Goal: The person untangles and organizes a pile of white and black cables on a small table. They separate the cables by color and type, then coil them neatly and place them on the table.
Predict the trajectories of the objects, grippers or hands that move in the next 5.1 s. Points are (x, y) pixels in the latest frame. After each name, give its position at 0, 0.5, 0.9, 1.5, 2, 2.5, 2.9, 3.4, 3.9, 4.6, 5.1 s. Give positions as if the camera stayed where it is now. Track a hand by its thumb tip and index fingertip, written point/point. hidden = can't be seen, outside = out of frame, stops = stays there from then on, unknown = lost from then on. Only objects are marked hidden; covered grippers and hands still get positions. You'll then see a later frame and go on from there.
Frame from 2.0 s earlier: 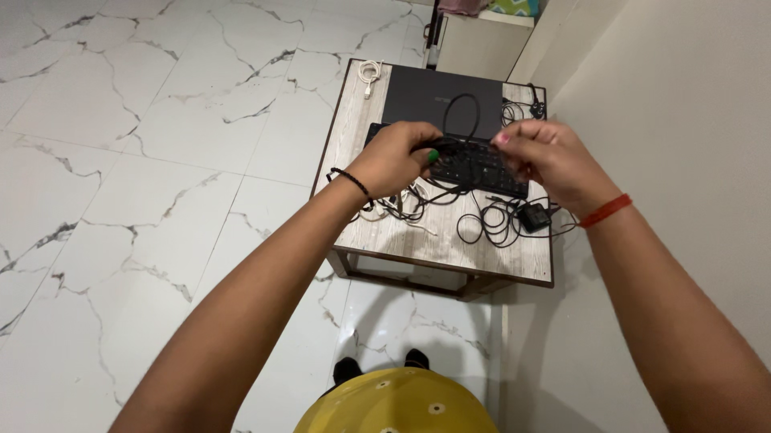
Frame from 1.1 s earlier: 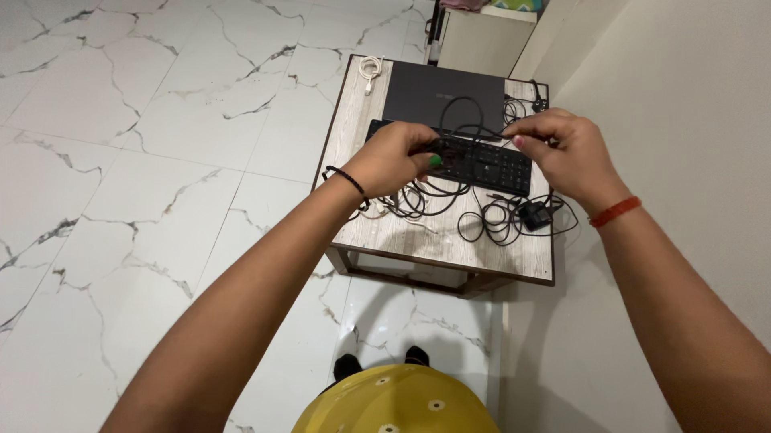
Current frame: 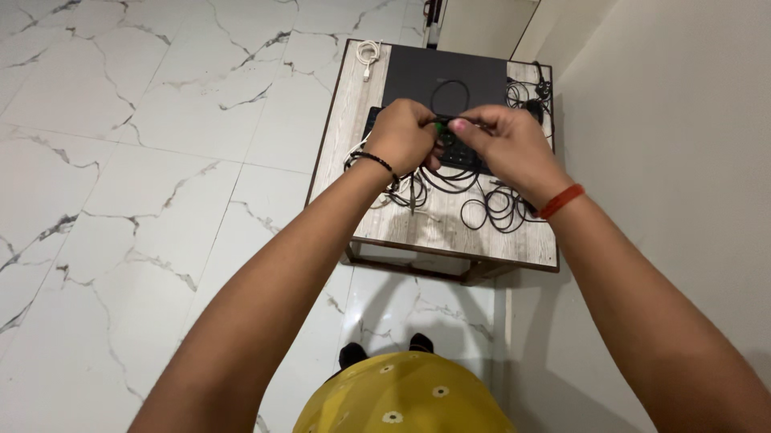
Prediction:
black cable: (448, 135) (446, 133) (425, 128) (423, 128) (409, 129) (425, 131) (412, 126) (409, 128) (419, 125) (435, 122) (435, 119)
left hand: (434, 128)/(439, 138) (430, 133)/(431, 129) (405, 129)/(404, 128) (405, 125)/(403, 124) (389, 123)/(393, 126) (409, 126)/(412, 129) (400, 122)/(402, 124) (393, 125)/(396, 127) (409, 118)/(410, 119) (421, 114)/(423, 113) (424, 116)/(426, 116)
right hand: (459, 122)/(456, 128) (482, 126)/(474, 145) (517, 117)/(506, 122) (512, 135)/(507, 149) (621, 112)/(609, 115) (493, 126)/(485, 126) (612, 67)/(604, 68) (679, 69)/(658, 61) (493, 134)/(505, 139) (446, 151)/(461, 163) (452, 132)/(458, 119)

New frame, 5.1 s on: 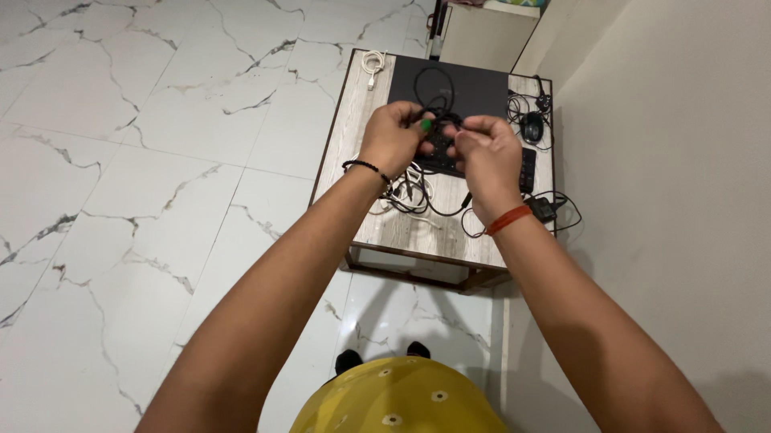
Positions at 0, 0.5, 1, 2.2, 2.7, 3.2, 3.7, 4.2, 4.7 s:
black cable: (440, 124) (435, 134) (467, 156) (448, 145) (446, 141) (408, 144) (450, 148) (455, 150) (446, 152)
left hand: (429, 121)/(431, 120) (426, 132)/(430, 131) (449, 158)/(458, 151) (432, 141)/(438, 143) (429, 144)/(435, 146) (392, 140)/(396, 140) (428, 149)/(436, 144) (434, 154)/(441, 147) (427, 157)/(432, 147)
right hand: (456, 137)/(462, 124) (455, 139)/(473, 128) (454, 115)/(469, 138) (553, 48)/(529, 59) (533, 80)/(524, 81) (637, 120)/(639, 118) (503, 145)/(493, 150) (478, 151)/(487, 133) (479, 142)/(477, 107)

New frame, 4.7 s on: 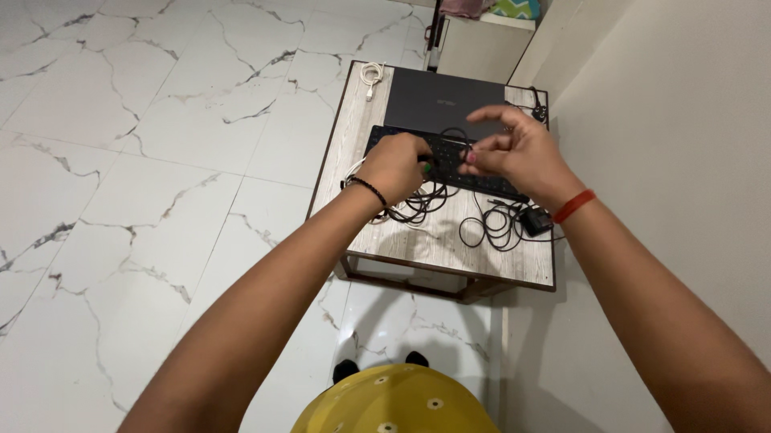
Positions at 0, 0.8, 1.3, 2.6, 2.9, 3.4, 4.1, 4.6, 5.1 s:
black cable: (443, 164) (434, 158) (390, 164) (443, 167) (454, 176) (456, 187) (460, 190) (459, 197) (454, 201)
left hand: (425, 168)/(430, 159) (413, 164)/(424, 157) (374, 166)/(381, 160) (426, 169)/(445, 159) (436, 176)/(441, 165) (443, 182)/(447, 156) (447, 182)/(452, 150) (441, 185)/(446, 130) (440, 186)/(443, 131)
right hand: (476, 154)/(474, 121) (517, 69)/(512, 74) outside/(724, 12) (487, 140)/(481, 134) (497, 118)/(489, 108) (477, 155)/(458, 155) (460, 159)/(453, 162) (459, 176)/(449, 173) (454, 197)/(456, 172)

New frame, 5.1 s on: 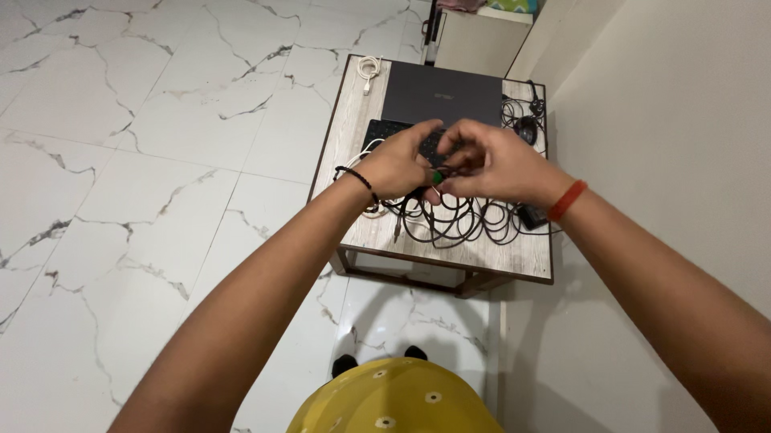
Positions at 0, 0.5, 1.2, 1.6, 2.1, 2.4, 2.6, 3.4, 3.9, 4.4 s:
black cable: (448, 192) (448, 189) (408, 155) (409, 151) (430, 151) (437, 149) (442, 148) (441, 158) (441, 146) (444, 145)
left hand: (434, 177)/(437, 122) (440, 175)/(445, 123) (385, 166)/(388, 131) (385, 160)/(391, 135) (407, 151)/(417, 146) (411, 152)/(424, 144) (412, 150)/(426, 142) (430, 150)/(433, 138) (415, 148)/(420, 138) (412, 152)/(415, 143)
right hand: (448, 188)/(450, 162) (449, 171)/(445, 168) unknown

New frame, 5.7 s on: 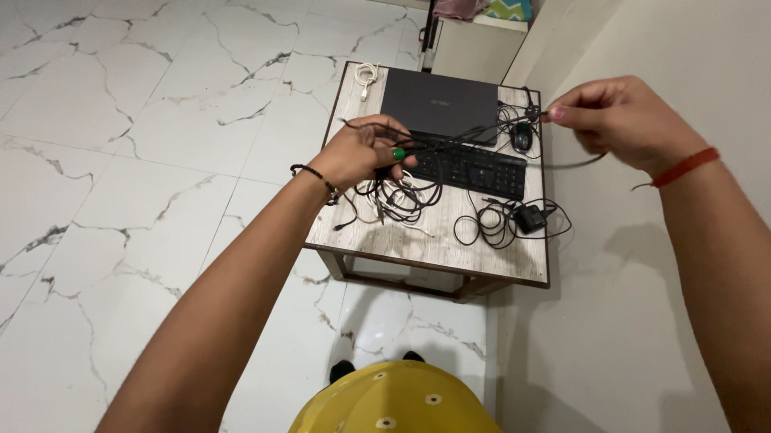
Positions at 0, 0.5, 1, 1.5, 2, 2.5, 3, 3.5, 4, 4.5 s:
black cable: (429, 149) (397, 147) (416, 148) (435, 158) (435, 164) (441, 161) (436, 156) (421, 148) (420, 147) (409, 152)
left hand: (401, 153)/(409, 142) (373, 153)/(378, 146) (394, 154)/(401, 145) (415, 160)/(419, 150) (418, 161)/(422, 152) (419, 161)/(426, 150) (416, 161)/(421, 151) (394, 155)/(395, 141) (394, 153)/(399, 147) (382, 156)/(389, 154)
right hand: (557, 113)/(552, 118) (582, 100)/(614, 109) (533, 100)/(528, 96) (440, 133)/(444, 129) (441, 163)/(439, 163) (456, 149)/(448, 158) (456, 149)/(455, 149) (583, 55)/(562, 72) (685, 61)/(660, 63) (744, 53)/(653, 81)

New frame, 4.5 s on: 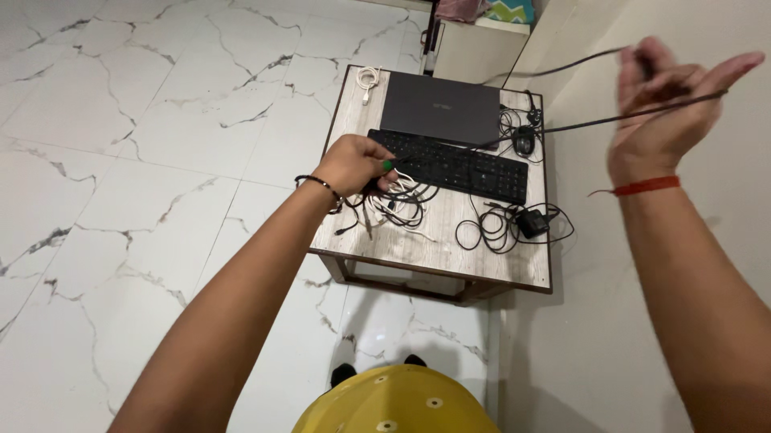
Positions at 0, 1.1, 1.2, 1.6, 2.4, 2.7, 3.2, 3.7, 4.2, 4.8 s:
black cable: (412, 159) (433, 145) (431, 144) (442, 149) (445, 148) (447, 153) (447, 153) (444, 152) (450, 156) (441, 147)
left hand: (385, 163)/(392, 161) (411, 144)/(419, 138) (411, 144)/(418, 138) (419, 144)/(427, 137) (424, 142)/(432, 136) (427, 143)/(433, 137) (426, 143)/(433, 136) (424, 147)/(431, 140) (423, 160)/(437, 147) (408, 163)/(423, 141)
right hand: (749, 63)/(657, 90) (492, 175)/(487, 125) (477, 180)/(475, 137) (477, 152)/(462, 138) (476, 156)/(468, 154) (476, 180)/(468, 170) (464, 184)/(461, 185) (491, 159)/(489, 160) (516, 149)/(518, 148) (560, 133)/(554, 140)

